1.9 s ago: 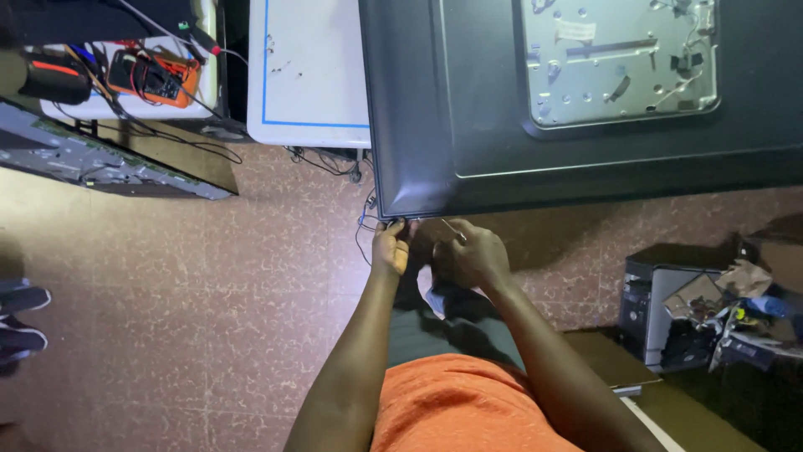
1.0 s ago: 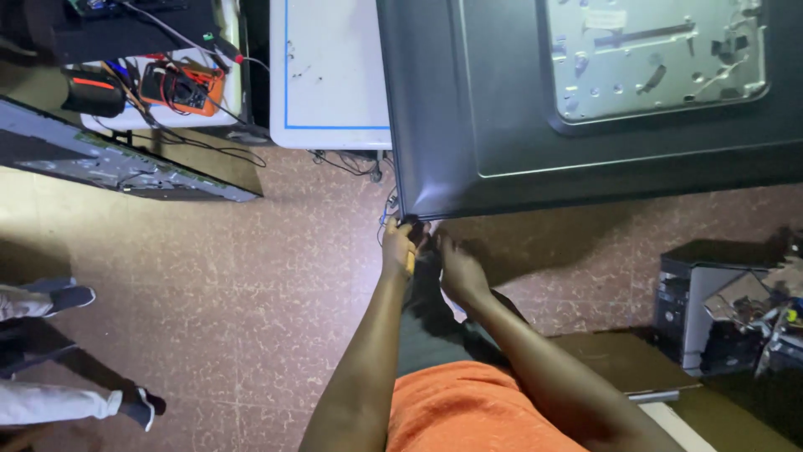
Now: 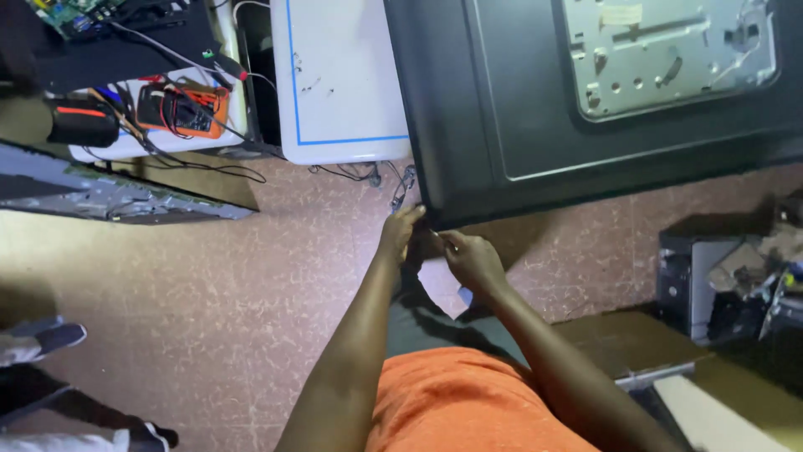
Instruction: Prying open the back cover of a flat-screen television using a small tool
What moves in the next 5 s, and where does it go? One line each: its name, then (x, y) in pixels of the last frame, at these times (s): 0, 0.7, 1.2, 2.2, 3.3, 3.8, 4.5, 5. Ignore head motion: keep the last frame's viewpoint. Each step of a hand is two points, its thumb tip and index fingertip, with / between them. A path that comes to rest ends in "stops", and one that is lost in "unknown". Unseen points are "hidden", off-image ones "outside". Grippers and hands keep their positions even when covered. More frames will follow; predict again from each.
black flat-screen television: (615, 82) (569, 104) (559, 108) (554, 111) (581, 89) (630, 67) (589, 67) (558, 83)
small metal pry tool: (439, 237) (431, 232) (429, 223) hidden (454, 249) (501, 256) (506, 274) (584, 277)
left hand: (430, 204)/(427, 198) (435, 201)/(428, 202) (431, 196)/(424, 193) (429, 200)/(424, 196) (430, 194)/(429, 179) (422, 162)/(432, 158) (395, 219)/(401, 214) (462, 249)/(463, 249)
right hand: (445, 244)/(437, 235) (432, 239)/(434, 235) (430, 231)/(430, 226) (442, 239)/(437, 229) (465, 219)/(468, 215) (512, 228)/(528, 224) (508, 253)/(527, 233) (594, 265)/(600, 258)

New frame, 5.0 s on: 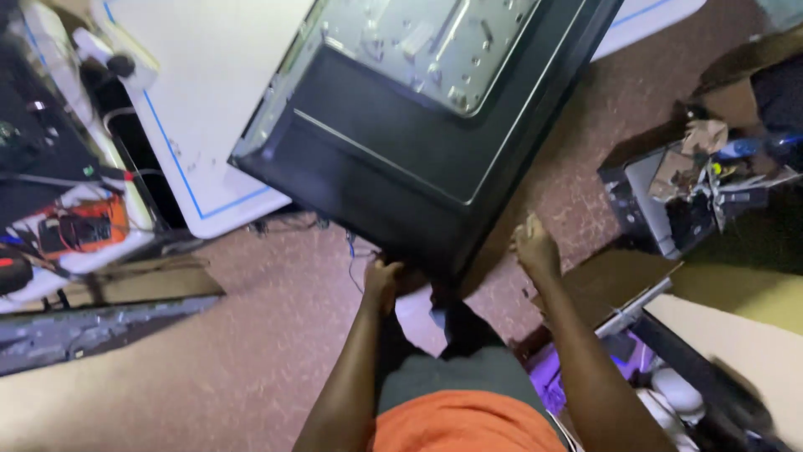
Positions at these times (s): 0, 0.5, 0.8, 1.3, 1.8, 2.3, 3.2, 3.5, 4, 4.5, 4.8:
black flat-screen television: (420, 82) (407, 134) (405, 133) (408, 134) (401, 133) (400, 133) (404, 128) (408, 125) (401, 129) (405, 129) (414, 127)
small metal pry tool: (516, 242) (462, 284) (458, 286) (457, 285) (454, 292) (453, 287) (453, 287) (430, 275) (420, 274) (410, 273) (404, 273)
left hand: (402, 260)/(405, 259) (429, 259)/(424, 262) (436, 260)/(432, 266) (429, 260)/(421, 270) (433, 261)/(427, 270) (431, 263)/(425, 271) (396, 260)/(404, 246) (406, 240)/(400, 248) (408, 238)/(403, 247) (406, 244)/(398, 252) (378, 229)/(369, 247)
right hand: (518, 228)/(524, 220) (467, 291)/(459, 280) (466, 294)/(459, 284) (466, 292)/(459, 284) (461, 299)/(455, 291) (453, 303)/(456, 286) (453, 295)/(456, 289) (433, 279)/(433, 275) (423, 262)/(429, 260) (411, 285)/(420, 270) (405, 280)/(408, 271)

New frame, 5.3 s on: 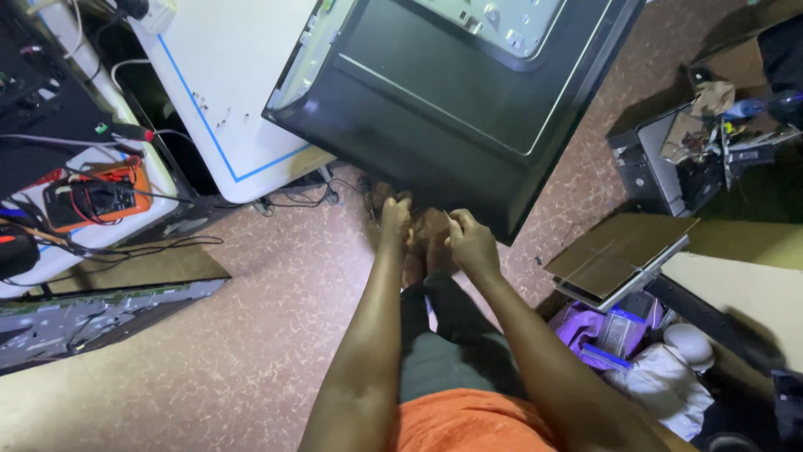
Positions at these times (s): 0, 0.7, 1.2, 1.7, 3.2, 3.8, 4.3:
black flat-screen television: (458, 75) (460, 69) (462, 68) (450, 80) (446, 80) (451, 90) (447, 77)
small metal pry tool: (449, 220) (451, 225) hidden hidden hidden (434, 225) (412, 209)
orange-handled screwdriver: (410, 235) (405, 235) (409, 241) hidden hidden hidden (369, 230)
left hand: (415, 191)/(408, 196) (411, 182)/(405, 185) (417, 205)/(412, 203) (421, 196)/(413, 200) (425, 200)/(418, 201) (420, 215)/(426, 220) (396, 179)/(402, 178)
right hand: (450, 222)/(447, 216) (450, 224)/(446, 216) (442, 217)/(441, 217) (420, 250)/(417, 243) (447, 222)/(445, 219) (436, 224)/(439, 217) (408, 215)/(408, 200)

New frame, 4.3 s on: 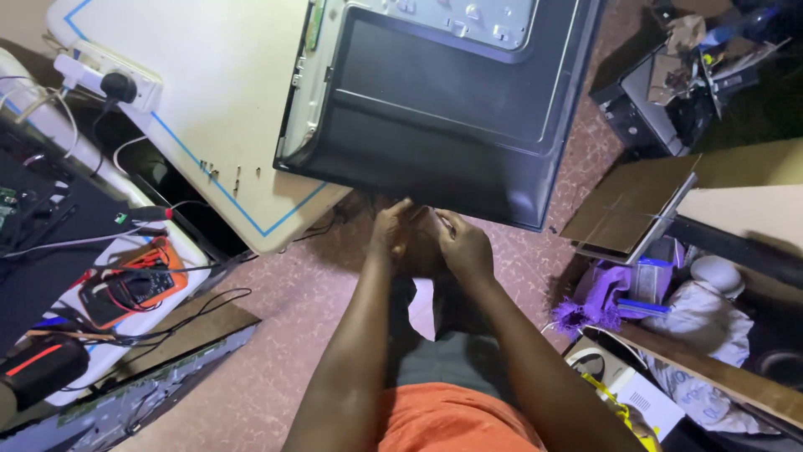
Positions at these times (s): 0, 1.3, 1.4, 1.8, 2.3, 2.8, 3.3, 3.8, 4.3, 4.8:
black flat-screen television: (439, 82) (444, 84) (439, 81) (449, 79) (449, 81) (448, 77) (447, 83) (453, 72) (454, 68) (464, 74)
small metal pry tool: (440, 220) hidden hidden hidden (422, 207) (414, 204) (405, 200) (396, 196) (389, 194) hidden
orange-handled screwdriver: (398, 249) hidden hidden hidden (395, 243) (390, 234) (385, 239) (381, 234) (379, 229) (387, 232)
left hand: (413, 192)/(417, 190) (417, 192)/(416, 198) (418, 195)/(414, 203) (413, 197)/(407, 207) (399, 186)/(394, 195) (385, 191)/(379, 197) (385, 195)/(378, 193) (370, 185)/(380, 183) (371, 187)/(365, 184) (380, 192)/(377, 194)
right hand: (438, 226)/(434, 212) (433, 207)/(429, 205) (428, 212)/(426, 206) (426, 229)/(426, 216) (423, 216)/(419, 203) (418, 209)/(415, 203) (408, 221)/(410, 217) (397, 203)/(392, 195) (390, 201)/(385, 194) (387, 218)/(393, 201)

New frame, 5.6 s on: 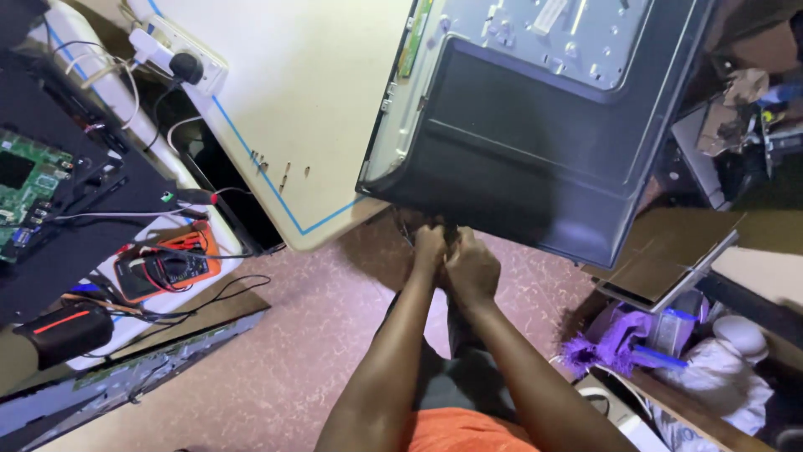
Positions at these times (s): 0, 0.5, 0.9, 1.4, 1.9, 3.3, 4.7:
black flat-screen television: (533, 100) (533, 107) (531, 106) (530, 106) (537, 100) (558, 43) (567, 91)
small metal pry tool: hidden hidden (447, 225) hidden hidden hidden (632, 279)
left hand: (444, 234)/(442, 230) (430, 227)/(432, 233) (414, 202)/(411, 199) (410, 216)/(409, 213) (415, 222)/(414, 224) (433, 286)/(421, 261) (508, 287)/(505, 283)
right hand: (457, 246)/(453, 235) (462, 250)/(459, 238) (448, 233)/(438, 220) (438, 231)/(435, 224) (439, 243)/(440, 223) (621, 274)/(614, 266) (639, 265)/(640, 256)

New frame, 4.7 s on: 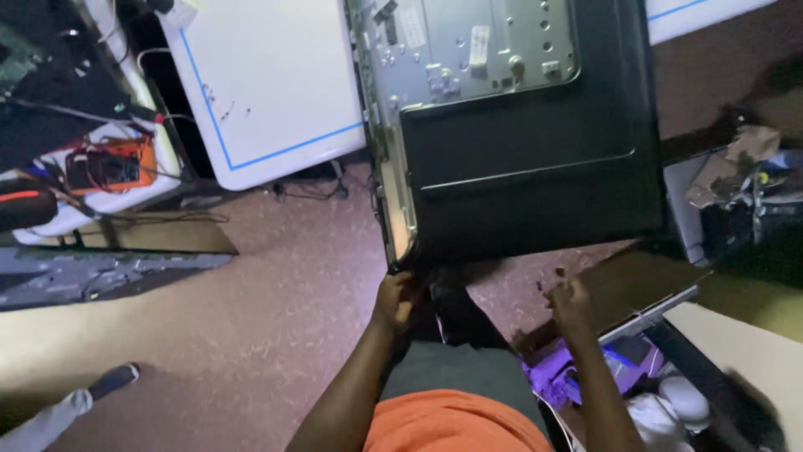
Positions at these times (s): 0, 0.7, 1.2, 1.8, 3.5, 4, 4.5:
black flat-screen television: (508, 88) (517, 138) (516, 125) (510, 78) (500, 27) (500, 30) (516, 25)
small metal pry tool: (546, 293) (431, 275) (494, 314) (563, 357) hidden hidden hidden
left hand: (417, 266)/(416, 263) (416, 263)/(412, 255) (408, 267)/(402, 252) (407, 279)/(390, 248) (384, 206)/(388, 201) (379, 150)/(378, 145) (377, 155)/(380, 148)
right hand: (554, 279)/(562, 273) (434, 282)/(434, 272) (423, 285)/(428, 285) (555, 359)/(551, 362) unknown

